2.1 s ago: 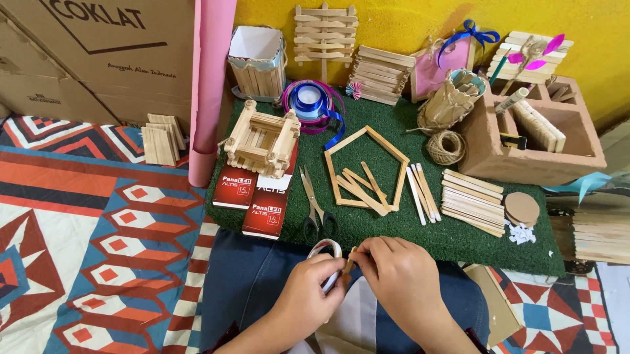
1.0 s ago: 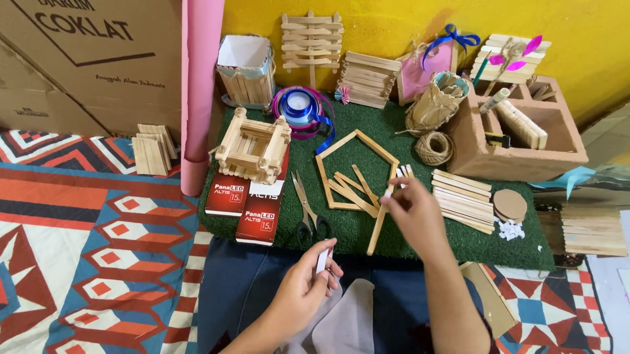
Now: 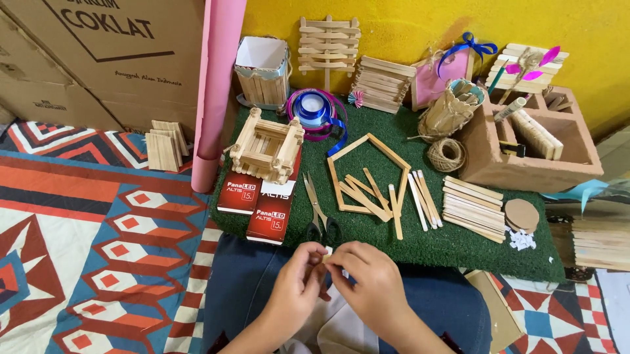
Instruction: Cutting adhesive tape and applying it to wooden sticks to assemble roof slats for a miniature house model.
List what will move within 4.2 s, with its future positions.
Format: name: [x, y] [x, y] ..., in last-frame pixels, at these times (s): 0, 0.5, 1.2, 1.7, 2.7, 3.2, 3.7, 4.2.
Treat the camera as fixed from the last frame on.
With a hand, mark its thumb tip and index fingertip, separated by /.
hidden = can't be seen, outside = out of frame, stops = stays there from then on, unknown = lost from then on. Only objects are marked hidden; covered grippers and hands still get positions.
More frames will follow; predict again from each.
white tape roll: [326, 260] [304, 275] [310, 274] [319, 286] [314, 281] [300, 251] [296, 243] [291, 255]
black-handled scissors: [318, 210] [317, 209] [350, 268] [360, 282] [359, 276] [355, 286] [354, 278] [321, 218]
left hand: [323, 272]/[328, 254] [299, 264]/[307, 251] [305, 258]/[311, 245] [321, 274]/[328, 259] [313, 280]/[321, 245] [316, 275]/[317, 267] [305, 273]/[306, 270] [282, 254]/[295, 243]
right hand: [331, 269]/[328, 262] [318, 239]/[325, 217] [351, 314]/[350, 265] [363, 322]/[364, 287] [362, 316]/[373, 281] [369, 325]/[367, 285] [376, 306]/[374, 275] [329, 241]/[336, 229]

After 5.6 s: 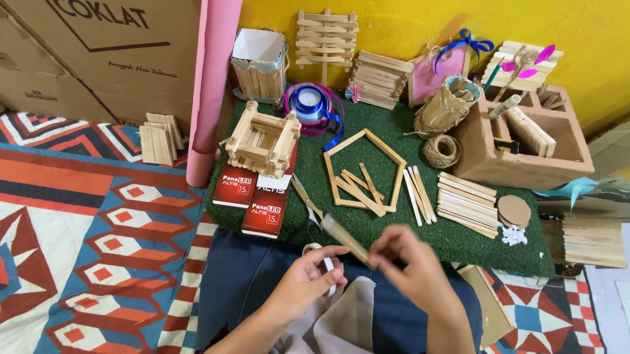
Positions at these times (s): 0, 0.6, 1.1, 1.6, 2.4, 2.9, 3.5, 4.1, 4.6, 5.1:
white tape roll: [321, 267] [322, 246] [323, 247] [321, 247] [334, 259] [336, 260] [317, 264] [332, 273] [319, 257] [321, 257]
wooden popsicle stick: [346, 240] [319, 258] [321, 266] [318, 269] [432, 191] [427, 194] stops
left hand: [340, 274]/[347, 251] [332, 258]/[345, 247] [338, 264]/[348, 255] [336, 267]/[346, 256] [332, 281]/[336, 241] [336, 283]/[337, 232] [332, 289]/[323, 235] [330, 313]/[335, 245] [343, 290]/[335, 246] [335, 295]/[330, 244]
right hand: [374, 263]/[379, 243] [364, 267]/[361, 266] [359, 265]/[361, 266] [359, 262]/[383, 249] [450, 211]/[454, 212] [373, 257]/[372, 240] [345, 287]/[336, 263] [332, 301]/[336, 283] [345, 279]/[348, 261] [346, 274]/[344, 265]

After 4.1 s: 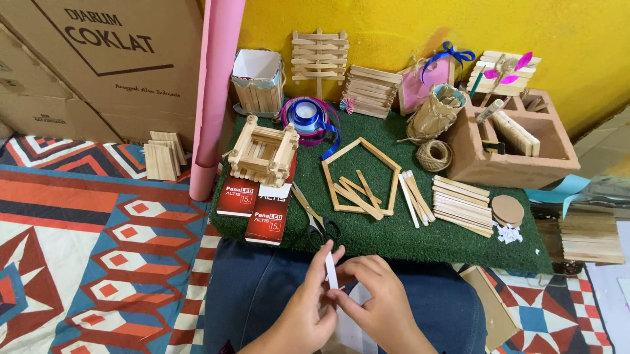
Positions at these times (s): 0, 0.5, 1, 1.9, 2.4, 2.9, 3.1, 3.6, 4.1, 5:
white tape roll: [331, 271] [318, 256] [319, 257] [299, 272] [297, 270] [297, 265] [306, 268] [321, 283] [327, 286] [289, 287]
black-handled scissors: [312, 214] [312, 214] [312, 214] [326, 226] [318, 206] [343, 239] [354, 264] [372, 273] [373, 274] [343, 225]
left hand: [329, 311]/[332, 245] [342, 289]/[332, 245] [334, 295]/[328, 245] [299, 279]/[300, 243] [298, 276]/[299, 242] [296, 272]/[295, 234] [306, 277]/[307, 238] [318, 295]/[330, 257] [323, 300]/[336, 264] [286, 291]/[290, 239]
right hand: [331, 298]/[335, 281] [343, 277]/[345, 259] [344, 272]/[342, 263] [341, 248]/[339, 237] [325, 228]/[331, 214] [329, 273]/[344, 236] [352, 303]/[362, 267] [383, 311]/[380, 275] [382, 310]/[393, 281] [344, 253]/[358, 227]

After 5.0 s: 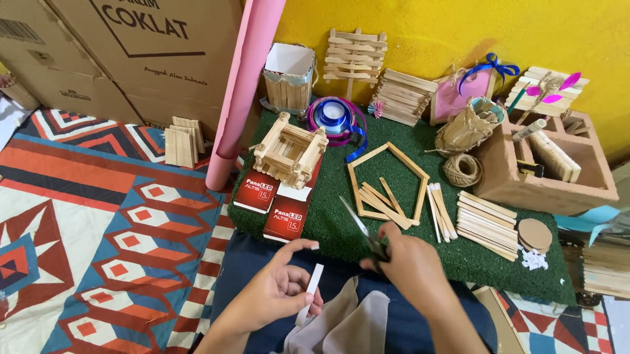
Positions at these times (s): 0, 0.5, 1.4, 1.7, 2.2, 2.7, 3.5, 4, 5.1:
white tape roll: [310, 293] [312, 293] [350, 306] [347, 298] [349, 281] [347, 273] [369, 305] [370, 308] [354, 283]
black-handled scissors: [367, 235] [336, 215] [341, 217] stops
wooden popsicle stick: [384, 208] [384, 208] [384, 208] [389, 210] [393, 211] [370, 240] [361, 314] [362, 315] [414, 247]
left hand: [306, 297]/[314, 244] [309, 296]/[318, 246] [344, 313]/[349, 250] [345, 300]/[343, 247] [349, 293]/[363, 269] [361, 288]/[361, 250] [363, 304]/[356, 326] [366, 306]/[355, 329] [350, 289]/[361, 269]
right hand: [365, 264]/[382, 238] [341, 244]/[338, 232] [356, 263]/[357, 256] [401, 227]/[410, 218] [414, 231]/[420, 225] [396, 261]/[405, 251] [385, 283]/[380, 276] [382, 282]/[380, 277] [427, 220]/[425, 213]

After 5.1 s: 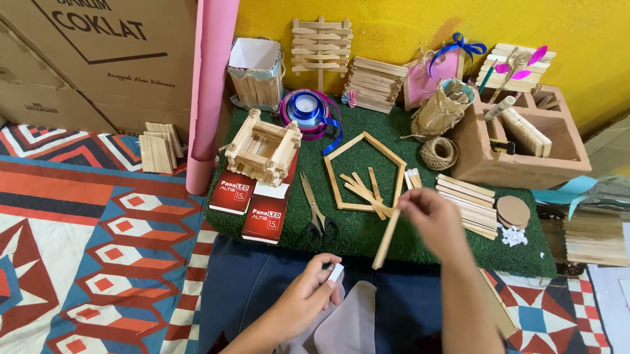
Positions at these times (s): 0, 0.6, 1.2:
white tape roll: [334, 277] [334, 276] [302, 276]
wooden popsicle stick: [388, 236] [399, 205] [399, 205]
left hand: [330, 284]/[340, 262] [329, 283]/[341, 259] [299, 275]/[304, 257]
right hand: [402, 207]/[400, 201] [386, 205]/[381, 198] [314, 241]/[322, 224]

